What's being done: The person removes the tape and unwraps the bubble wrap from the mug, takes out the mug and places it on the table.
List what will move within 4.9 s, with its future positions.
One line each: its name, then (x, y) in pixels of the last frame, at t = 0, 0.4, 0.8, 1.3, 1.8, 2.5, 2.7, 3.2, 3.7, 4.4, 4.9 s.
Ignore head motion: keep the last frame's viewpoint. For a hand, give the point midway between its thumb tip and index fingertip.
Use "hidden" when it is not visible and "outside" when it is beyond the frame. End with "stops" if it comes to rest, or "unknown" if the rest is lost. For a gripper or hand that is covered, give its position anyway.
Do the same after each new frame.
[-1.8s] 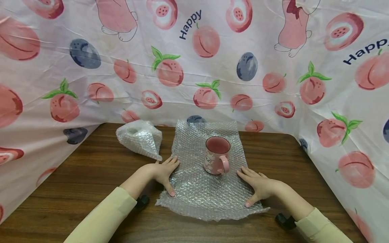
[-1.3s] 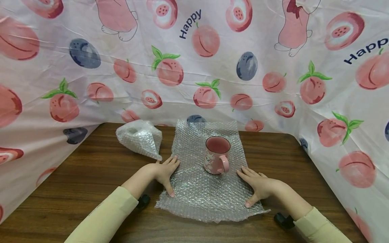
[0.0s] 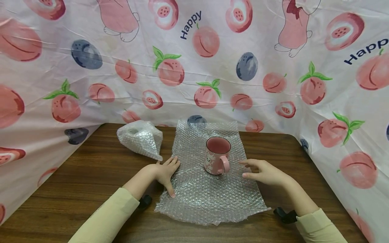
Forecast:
pink mug with cartoon print: (217, 156) (217, 156) (217, 156) (217, 156) (217, 156) (218, 155) (218, 155) (219, 156) (220, 157) (223, 155) (233, 149)
right hand: (234, 168) (230, 163) (229, 160) (224, 164) (221, 166) (220, 167) (222, 166) (225, 163) (228, 161) (232, 159) (243, 154)

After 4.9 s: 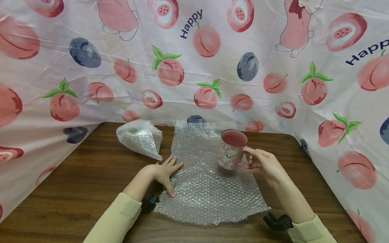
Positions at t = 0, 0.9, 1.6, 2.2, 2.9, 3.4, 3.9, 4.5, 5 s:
pink mug with cartoon print: (232, 149) (250, 142) (263, 139) (268, 141) (271, 144) (269, 147) stops
right hand: (243, 155) (258, 148) (268, 145) (271, 146) (272, 148) stops

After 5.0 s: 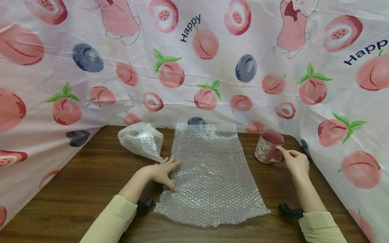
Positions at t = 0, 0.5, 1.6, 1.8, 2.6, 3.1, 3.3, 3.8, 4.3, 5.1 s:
left hand: (173, 173) (170, 169) (150, 158) (144, 152) (124, 135) (117, 128) (114, 125) (116, 123) (113, 128) (116, 134)
right hand: (272, 151) (274, 148) (252, 134) (241, 130) (201, 136) (180, 138) (175, 139) (165, 138) (159, 139) (154, 143)

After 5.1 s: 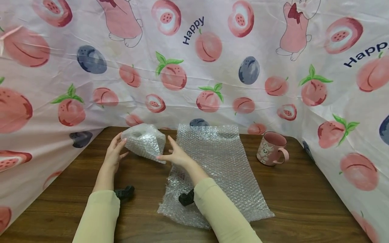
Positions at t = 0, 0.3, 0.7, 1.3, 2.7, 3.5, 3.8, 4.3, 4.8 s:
bubble-wrapped mug bundle: (144, 142) (144, 142) (145, 142) (145, 143) (146, 142) (151, 137) (154, 135) (161, 133) (170, 131)
left hand: (119, 135) (120, 136) (123, 137) (125, 139) (127, 137) (133, 131) (138, 129) (145, 127) (152, 124)
right hand: (157, 144) (157, 143) (156, 144) (155, 146) (155, 145) (161, 141) (165, 138) (173, 137) (181, 136)

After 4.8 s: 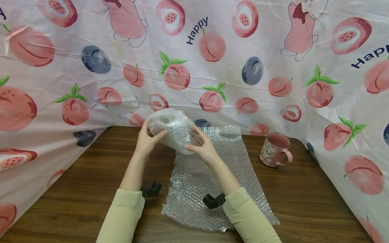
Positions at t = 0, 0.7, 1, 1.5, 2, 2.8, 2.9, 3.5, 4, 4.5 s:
bubble-wrapped mug bundle: (172, 130) (190, 135) (198, 138) (204, 143) (208, 147) (211, 152) (212, 153) (211, 155) stops
left hand: (155, 124) (173, 127) (180, 131) (187, 135) (188, 139) (192, 143) stops
right hand: (183, 136) (200, 141) (208, 144) (215, 148) (218, 151) (221, 157) (221, 157) stops

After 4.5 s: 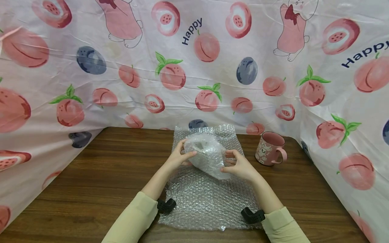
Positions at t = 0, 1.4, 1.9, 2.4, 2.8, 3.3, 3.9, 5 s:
right hand: (216, 159) (207, 143) (206, 142) (207, 142) (208, 143) (210, 144) (210, 143) (210, 149)

